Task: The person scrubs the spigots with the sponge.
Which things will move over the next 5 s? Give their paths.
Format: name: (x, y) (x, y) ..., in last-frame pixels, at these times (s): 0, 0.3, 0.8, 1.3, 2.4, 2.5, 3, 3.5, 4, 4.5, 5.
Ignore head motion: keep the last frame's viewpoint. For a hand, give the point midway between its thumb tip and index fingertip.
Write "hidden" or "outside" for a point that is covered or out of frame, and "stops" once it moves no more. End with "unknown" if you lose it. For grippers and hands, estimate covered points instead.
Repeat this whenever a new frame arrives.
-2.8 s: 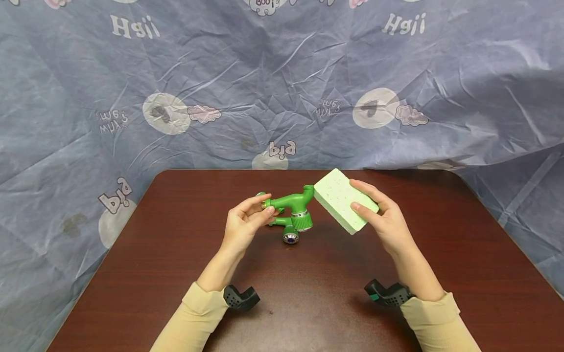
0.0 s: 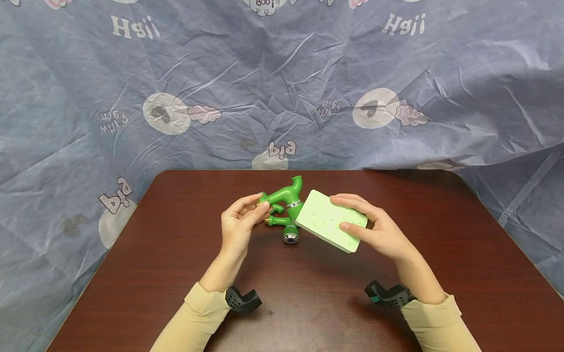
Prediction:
green plastic spigot: (287, 197) (292, 199) (286, 210) (290, 208) (294, 200) stops
light green sponge: (331, 221) (325, 224) (323, 220) (327, 212) (339, 206) (340, 206) (338, 208) (335, 209) (340, 205) stops
left hand: (271, 201) (277, 203) (289, 213) (286, 210) (276, 204) (276, 204) (278, 203) (284, 208) (276, 203) stops
right hand: (344, 214) (337, 219) (335, 214) (340, 207) (352, 200) stops

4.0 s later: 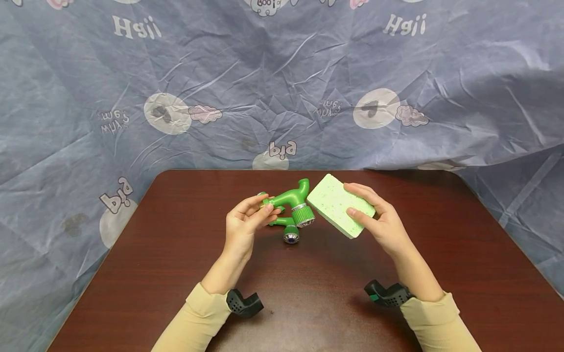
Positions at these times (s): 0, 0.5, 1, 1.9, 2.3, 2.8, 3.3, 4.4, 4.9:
green plastic spigot: (294, 198) (295, 198) (295, 200) (292, 201) (293, 204) (294, 209) (294, 210) (297, 209) (292, 212)
light green sponge: (341, 205) (338, 208) (340, 207) (327, 218) (336, 214) (339, 212) (338, 212) (338, 207) (331, 211)
left hand: (277, 203) (278, 202) (278, 205) (280, 207) (278, 205) (278, 206) (281, 207) (289, 212) (289, 211)
right hand: (353, 200) (350, 201) (353, 200) (340, 210) (350, 207) (354, 204) (352, 205) (353, 201) (347, 204)

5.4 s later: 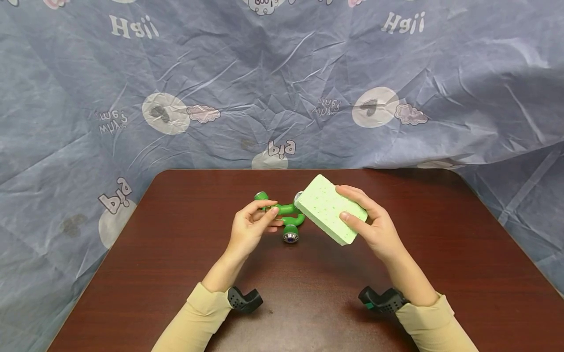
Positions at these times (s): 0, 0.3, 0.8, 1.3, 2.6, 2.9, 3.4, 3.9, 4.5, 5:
light green sponge: (330, 209) (327, 215) (334, 213) (341, 205) (323, 230) (315, 234) (330, 222) (338, 209) (342, 204) (341, 205)
right hand: (346, 203) (341, 208) (347, 206) (353, 198) (334, 221) (327, 226) (341, 214) (352, 200) stops

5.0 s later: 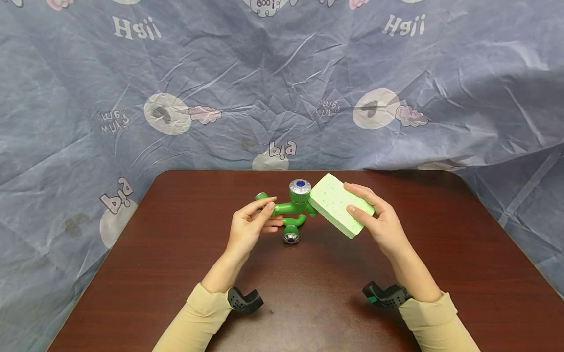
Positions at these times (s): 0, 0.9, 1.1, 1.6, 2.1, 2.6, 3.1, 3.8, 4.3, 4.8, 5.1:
light green sponge: (342, 205) (343, 204) (342, 204) (337, 209) (330, 218) (341, 222) (333, 225) (329, 233) (329, 234) (316, 231) (318, 231)
left hand: (281, 202) (288, 210) (286, 210) (286, 209) (286, 209) (281, 206) (287, 211) (297, 224) (296, 223) (291, 218) (292, 219)
right hand: (353, 197) (354, 197) (354, 197) (349, 201) (342, 211) (351, 214) (344, 217) (338, 227) (339, 228) (330, 222) (330, 222)

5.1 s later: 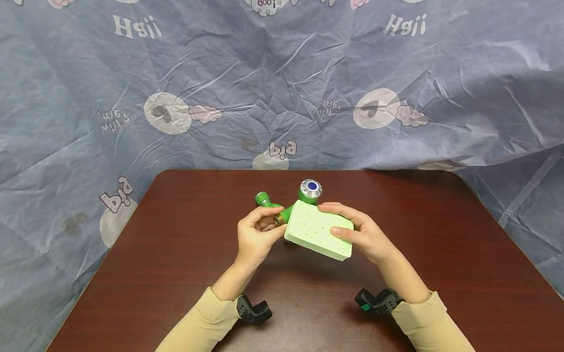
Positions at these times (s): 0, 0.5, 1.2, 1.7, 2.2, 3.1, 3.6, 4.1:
green plastic spigot: (304, 199) (301, 198) (297, 208) (293, 205) (298, 204) (277, 189) (249, 175) (236, 180)
light green sponge: (319, 231) (326, 230) (343, 222) (338, 229) (323, 235) (333, 218) (349, 199) (353, 198)
left hand: (292, 219) (287, 213) (277, 209) (275, 205) (284, 211) (264, 198) (238, 188) (226, 190)
right hand: (331, 222) (339, 221) (356, 212) (349, 223) (334, 228) (344, 213) (363, 192) (367, 192)

